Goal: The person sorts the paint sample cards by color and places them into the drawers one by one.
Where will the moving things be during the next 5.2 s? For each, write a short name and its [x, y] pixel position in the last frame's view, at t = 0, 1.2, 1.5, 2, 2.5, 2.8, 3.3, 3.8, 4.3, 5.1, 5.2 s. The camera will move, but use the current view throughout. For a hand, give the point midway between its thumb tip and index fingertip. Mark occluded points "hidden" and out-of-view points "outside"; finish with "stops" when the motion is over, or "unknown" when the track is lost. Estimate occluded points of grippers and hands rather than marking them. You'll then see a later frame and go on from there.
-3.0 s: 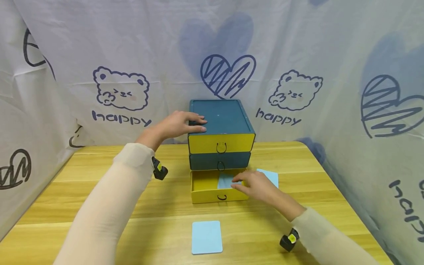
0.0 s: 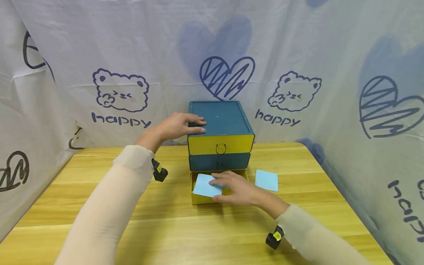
light blue paint sample card: [267, 180] [267, 180] [267, 180] [267, 180] [267, 180] [266, 180] [268, 177] [254, 181] [233, 183] [227, 182] [227, 182]
right hand: [210, 188] [215, 185] [227, 182] [256, 177] [264, 178] [264, 177] [265, 177] [254, 181] [234, 182] stops

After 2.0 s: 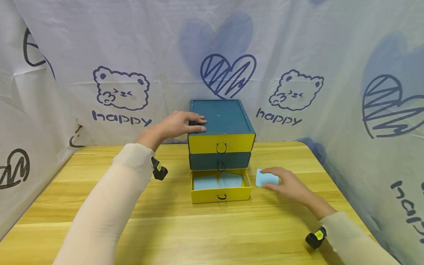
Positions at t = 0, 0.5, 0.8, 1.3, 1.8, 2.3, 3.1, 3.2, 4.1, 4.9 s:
light blue paint sample card: [268, 179] [268, 179] [267, 179] [269, 177] [255, 180] [233, 182] [228, 181] stops
right hand: [256, 176] [265, 177] [265, 177] [266, 176] [255, 180] [234, 181] [236, 177] [236, 178] [222, 199] [215, 191]

